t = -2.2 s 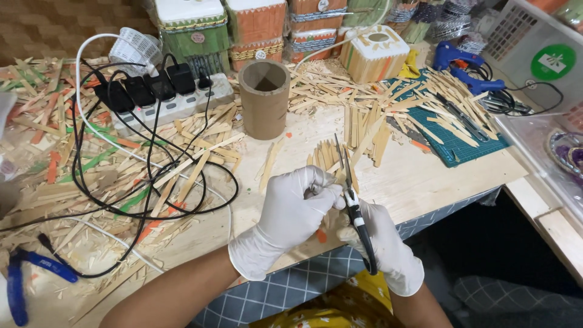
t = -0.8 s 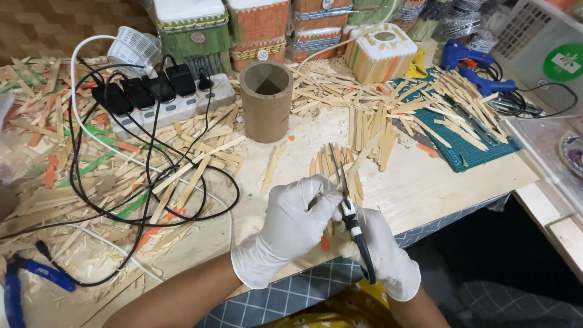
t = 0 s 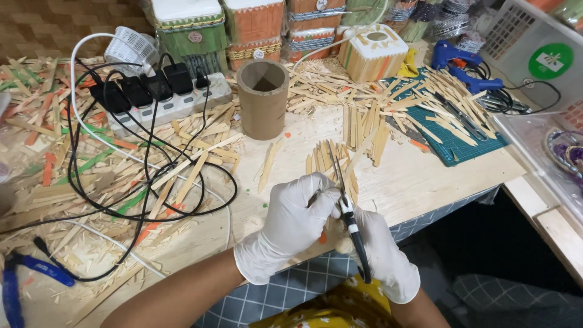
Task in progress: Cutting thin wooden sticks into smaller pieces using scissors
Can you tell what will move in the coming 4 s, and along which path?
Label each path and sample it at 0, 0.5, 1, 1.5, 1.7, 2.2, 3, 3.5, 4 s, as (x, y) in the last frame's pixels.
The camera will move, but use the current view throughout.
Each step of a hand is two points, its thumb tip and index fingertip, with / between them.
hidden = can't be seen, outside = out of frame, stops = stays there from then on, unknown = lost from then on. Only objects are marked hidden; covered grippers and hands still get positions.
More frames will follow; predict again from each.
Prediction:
black-handled scissors: (345, 206) (350, 210) (349, 208) (340, 197) (341, 202) (342, 202) (346, 206) (352, 195) (348, 196)
thin wooden stick: (355, 159) (345, 148) (358, 156) (348, 151) (349, 152) (351, 155) (335, 143) (336, 175) (330, 170)
left hand: (334, 190)/(330, 204) (326, 180)/(330, 191) (333, 188)/(334, 203) (325, 180)/(325, 195) (328, 180)/(324, 199) (329, 183)/(327, 207) (316, 174)/(320, 190) (336, 182)/(332, 182) (335, 181)/(340, 188)
right hand: (333, 231)/(344, 230) (349, 251)/(347, 238) (362, 250)/(341, 218) (333, 219)/(333, 221) (339, 229)/(332, 222) (333, 225)/(331, 224) (334, 239)/(345, 239) (339, 225)/(345, 221) (347, 233)/(332, 214)

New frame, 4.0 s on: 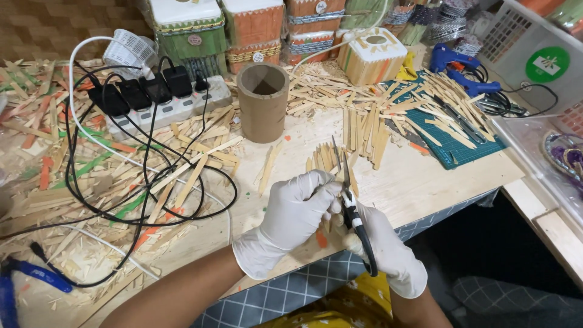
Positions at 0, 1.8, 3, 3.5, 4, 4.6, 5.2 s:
black-handled scissors: (349, 200) (343, 210) (351, 209) (347, 207) (347, 208) (366, 106) (348, 108)
thin wooden stick: (332, 175) (334, 165) (345, 181) (343, 180) (334, 167) (318, 186) (294, 153)
left hand: (337, 186)/(342, 192) (328, 177)/(332, 183) (337, 192)/(339, 208) (335, 191)/(335, 212) (325, 179)/(331, 189) (328, 169)/(328, 174) (292, 160)/(287, 153)
right hand: (349, 239)/(333, 218) (345, 217)/(333, 212) (349, 245)/(349, 239) (345, 236)/(343, 234) (341, 244)/(346, 240) (322, 150)/(334, 139) (335, 120)/(343, 117)

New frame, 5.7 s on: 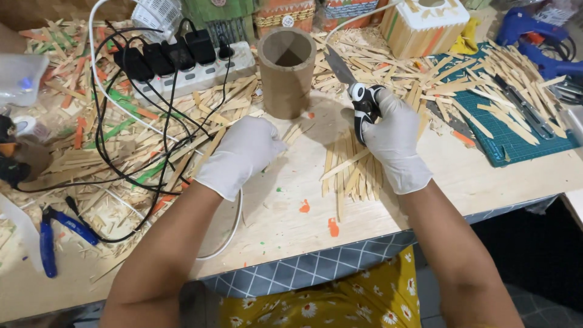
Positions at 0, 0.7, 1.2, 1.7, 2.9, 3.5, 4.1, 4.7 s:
black-handled scissors: (358, 92) (366, 89) (409, 79) (399, 72) (368, 146) (340, 171) (347, 175) (345, 179)
thin wooden stick: (346, 164) (355, 165) (347, 131) (339, 130) (314, 103) (339, 126) (341, 137) (346, 131)
left hand: (281, 147)/(277, 147) (338, 173)/(332, 165) (326, 138)/(323, 134) (328, 139)/(328, 134) (310, 130)/(320, 145) (326, 145)/(325, 167) (319, 146)/(318, 171) (332, 158)/(322, 178)
right hand: (356, 95)/(366, 107) (360, 98)/(369, 100) (371, 90)/(385, 90) (351, 104)/(361, 99) (339, 179)/(337, 178) (323, 203)/(338, 202) (331, 204)/(343, 207) (335, 212)/(341, 209)

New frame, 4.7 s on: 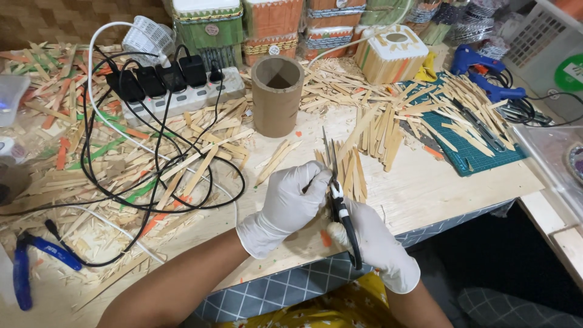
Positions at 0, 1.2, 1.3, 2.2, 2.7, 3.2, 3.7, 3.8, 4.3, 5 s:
black-handled scissors: (336, 191) (333, 192) (332, 193) (342, 204) (342, 205) (340, 199) (340, 201) (341, 202) (341, 204) (338, 206)
left hand: (327, 171)/(318, 190) (323, 170)/(310, 195) (324, 171)/(311, 194) (325, 182)/(328, 200) (327, 184)/(324, 205) (326, 182)/(326, 201) (329, 181)/(326, 200) (330, 180)/(325, 200) (328, 185)/(320, 207) (325, 184)/(323, 205)
right hand: (329, 223)/(333, 221) (319, 227)/(331, 228) (320, 228)/(331, 230) (344, 246)/(335, 242) (343, 243)/(335, 240) (336, 235)/(335, 234) (331, 236)/(338, 236) (335, 238)/(334, 240) (333, 238)/(339, 237) (332, 247)/(334, 235)

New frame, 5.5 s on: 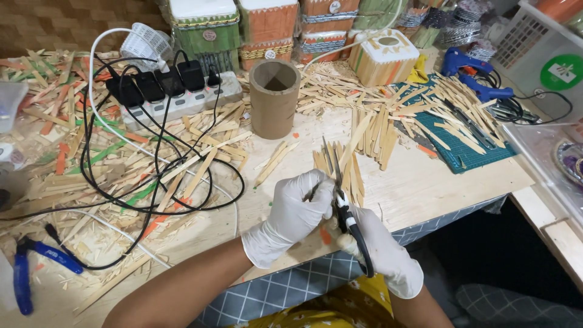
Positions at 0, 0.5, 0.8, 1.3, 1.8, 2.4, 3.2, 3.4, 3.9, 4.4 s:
black-handled scissors: (342, 200) (341, 198) (341, 197) (341, 198) (341, 201) (354, 188) (346, 189) stops
thin wooden stick: (353, 145) (351, 143) (351, 143) (351, 143) (347, 142) (337, 177) (346, 159) (344, 156) (342, 149) (343, 150)
left hand: (330, 182)/(330, 199) (332, 180)/(331, 199) (331, 180)/(331, 200) (328, 183)/(331, 201) (324, 179)/(328, 196) (335, 181)/(336, 190) (336, 173)/(336, 177) stops
right hand: (344, 240)/(335, 231) (343, 235)/(332, 226) (343, 236)/(331, 226) (333, 229)/(331, 223) (338, 239)/(330, 228) (345, 218)/(348, 220) (337, 220)/(346, 220) (335, 219)/(348, 219) (326, 217)/(341, 215) (327, 221)/(337, 216)

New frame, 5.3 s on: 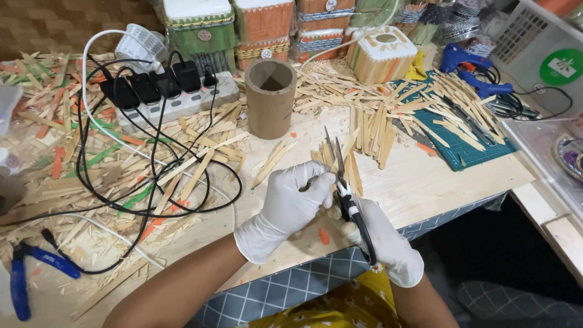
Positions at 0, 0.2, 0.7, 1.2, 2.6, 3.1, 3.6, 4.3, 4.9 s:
black-handled scissors: (343, 189) (343, 189) (344, 191) (346, 193) (342, 191) (340, 190) (356, 184) (347, 189) (343, 192)
thin wooden stick: (344, 153) (344, 153) (346, 155) (346, 157) (343, 158) (336, 164) (339, 181) (323, 199) (319, 203)
left hand: (330, 174)/(332, 187) (330, 173)/(331, 187) (331, 175)/(332, 189) (333, 177)/(334, 190) (330, 176)/(330, 194) (326, 169)/(327, 173) (332, 172)/(331, 182) (335, 173)/(334, 171) (334, 180)/(331, 175)
right hand: (336, 222)/(338, 221) (337, 225)/(337, 218) (337, 225)/(339, 223) (344, 232)/(338, 230) (332, 222)/(340, 220) (331, 225)/(342, 218) (348, 214)/(351, 209) (341, 218)/(339, 216) (340, 227)/(337, 223)

